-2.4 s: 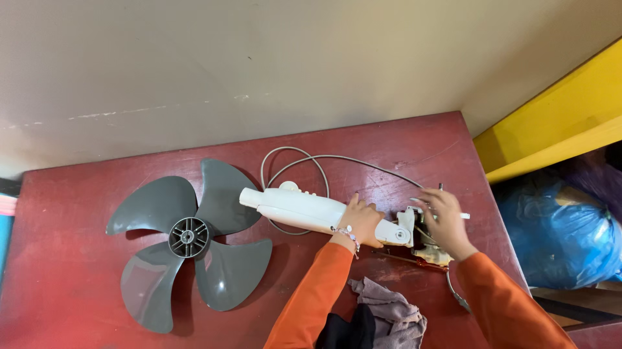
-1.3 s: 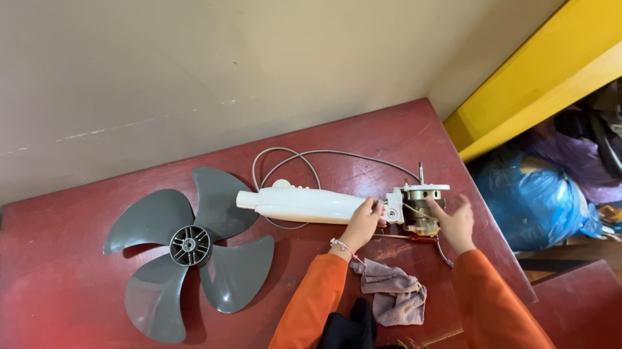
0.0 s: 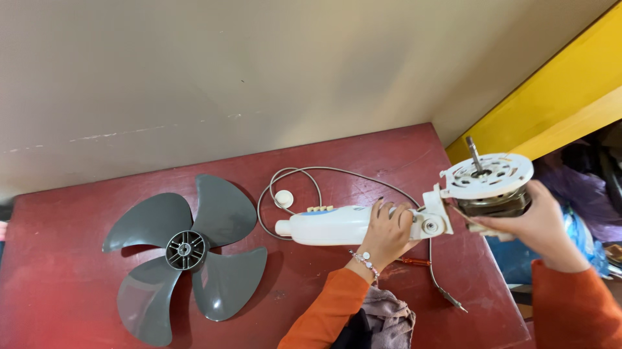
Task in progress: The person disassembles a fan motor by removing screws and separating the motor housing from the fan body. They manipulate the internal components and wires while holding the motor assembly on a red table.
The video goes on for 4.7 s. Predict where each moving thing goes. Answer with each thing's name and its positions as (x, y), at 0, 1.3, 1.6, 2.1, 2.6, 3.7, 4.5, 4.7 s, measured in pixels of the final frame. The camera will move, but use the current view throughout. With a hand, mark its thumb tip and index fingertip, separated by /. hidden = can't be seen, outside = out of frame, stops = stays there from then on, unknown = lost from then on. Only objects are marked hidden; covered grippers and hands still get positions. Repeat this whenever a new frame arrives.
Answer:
white fan body with motor: (413, 224) (406, 197) (397, 198) (403, 189) (411, 191) (413, 193) (419, 190) (421, 190)
left hand: (420, 236)/(409, 215) (422, 216)/(391, 186) (418, 214)/(384, 185) (424, 205)/(388, 179) (429, 209)/(395, 180) (432, 209)/(400, 182) stops
right hand: (480, 218)/(491, 189) (441, 169)/(459, 76) (434, 165)/(445, 76) (444, 153)/(462, 63) (460, 158)/(479, 67) (457, 155)/(481, 78) (432, 202)/(456, 168) (434, 200)/(459, 169)

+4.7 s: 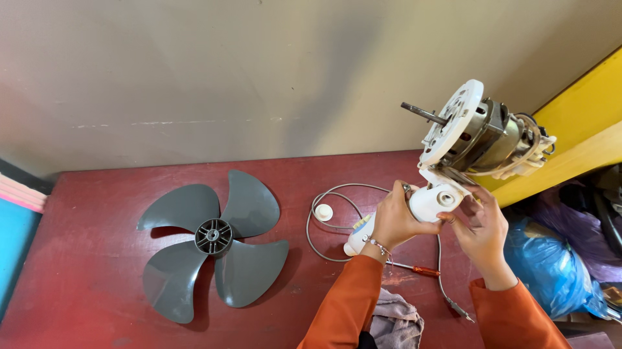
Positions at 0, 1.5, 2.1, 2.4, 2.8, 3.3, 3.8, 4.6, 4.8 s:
white fan body with motor: (431, 203) (422, 197) (419, 201) (414, 199) (415, 200) (415, 197) (437, 213) (432, 214) (427, 210)
left hand: (440, 223)/(412, 192) (437, 213)/(402, 190) (435, 219)/(398, 197) (431, 217)/(395, 195) (431, 218)/(396, 195) (431, 213)/(397, 191) (452, 228)/(418, 202) (445, 234)/(416, 201) (441, 230)/(411, 198)
right hand: (443, 213)/(467, 184) (507, 178)/(545, 145) (511, 193)/(559, 154) (516, 208)/(566, 171) (520, 212)/(565, 178) (518, 202)/(568, 147) (513, 191)/(543, 132) (506, 194)/(543, 134) (498, 184)/(531, 125)

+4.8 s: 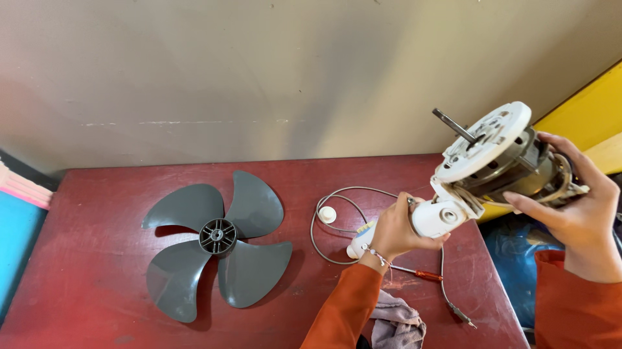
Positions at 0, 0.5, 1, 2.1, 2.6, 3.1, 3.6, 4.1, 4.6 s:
white fan body with motor: (434, 217) (420, 206) (407, 196) (403, 191) (419, 181) (419, 184) (418, 183) (420, 184) (422, 187)
left hand: (448, 238)/(418, 205) (435, 225)/(404, 197) (425, 215)/(390, 187) (408, 198)/(407, 178) (418, 193)/(420, 180) (426, 194)/(428, 180) (427, 193)/(427, 180) (430, 194)/(424, 185) (423, 201)/(432, 186)
right hand: (508, 194)/(542, 136) (518, 194)/(555, 162) (411, 200)/(444, 174) (413, 193)/(440, 167) (425, 185)/(454, 160) (425, 192)/(454, 165) (425, 190)/(453, 165) (423, 195)/(454, 168) (426, 197)/(456, 172)

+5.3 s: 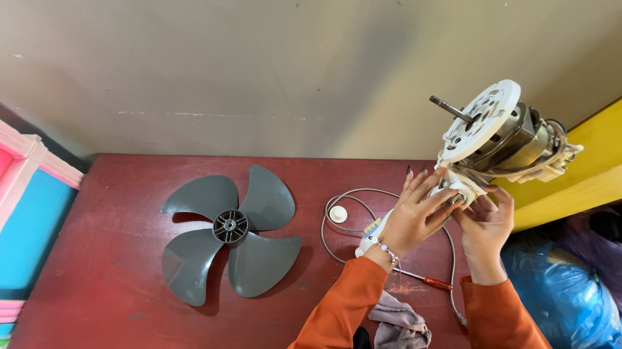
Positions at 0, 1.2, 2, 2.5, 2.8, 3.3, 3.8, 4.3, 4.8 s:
white fan body with motor: (444, 196) (383, 245) stops
red-handled screwdriver: (425, 279) (425, 279) (425, 279) (425, 279) (425, 279) (428, 281) (474, 250) (457, 235) (453, 235)
left hand: (452, 212)/(455, 190) (412, 234)/(411, 230) (411, 237)/(409, 233) (409, 240)/(410, 240) stops
right hand: (455, 205)/(487, 187) (408, 241)/(421, 235) (423, 249)/(429, 236) (422, 243)/(420, 235) (421, 245)/(419, 239) (425, 294)/(433, 283) (478, 270)/(480, 259) (467, 256)/(465, 246) (462, 262)/(457, 248)

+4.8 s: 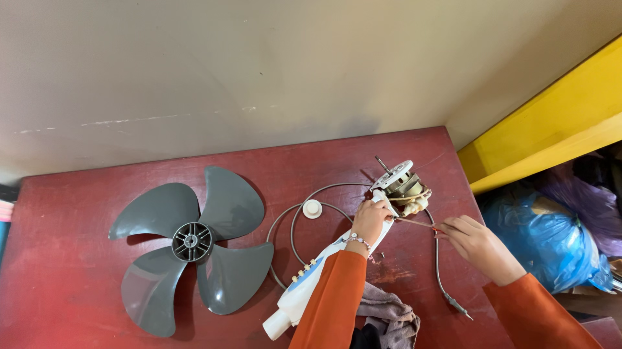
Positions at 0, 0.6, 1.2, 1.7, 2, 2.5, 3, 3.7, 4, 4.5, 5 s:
red-handled screwdriver: (434, 227) (430, 223) (423, 213) (419, 207) (419, 205) (424, 202) (431, 204) (442, 202) (434, 201) (425, 197) (428, 205)
left hand: (389, 217)/(391, 219) (388, 219)/(393, 218) (399, 227)/(396, 220) (397, 221)/(396, 217) (399, 220)/(401, 215) (426, 228)/(432, 211) (422, 216)/(425, 214) (422, 213)/(430, 209) (420, 214)/(433, 207) (396, 225)/(396, 214) (390, 221)/(389, 218)
right hand: (445, 242)/(439, 228) (446, 237)/(436, 224) (430, 222)/(437, 218) (425, 216)/(430, 200) (435, 215)/(435, 206) (431, 214)/(436, 207) (441, 213)/(439, 200) (439, 216)/(438, 200) (438, 213)/(439, 197) (430, 209)/(435, 193) (425, 211)/(443, 212)

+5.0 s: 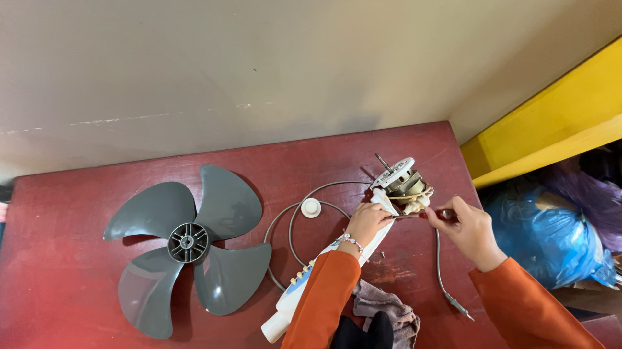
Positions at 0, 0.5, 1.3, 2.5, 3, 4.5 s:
right hand: (428, 211)/(446, 213) (433, 207)/(437, 198) (428, 214)/(436, 212) (434, 204)/(441, 201) (429, 199)/(438, 206) (424, 215)/(424, 197)

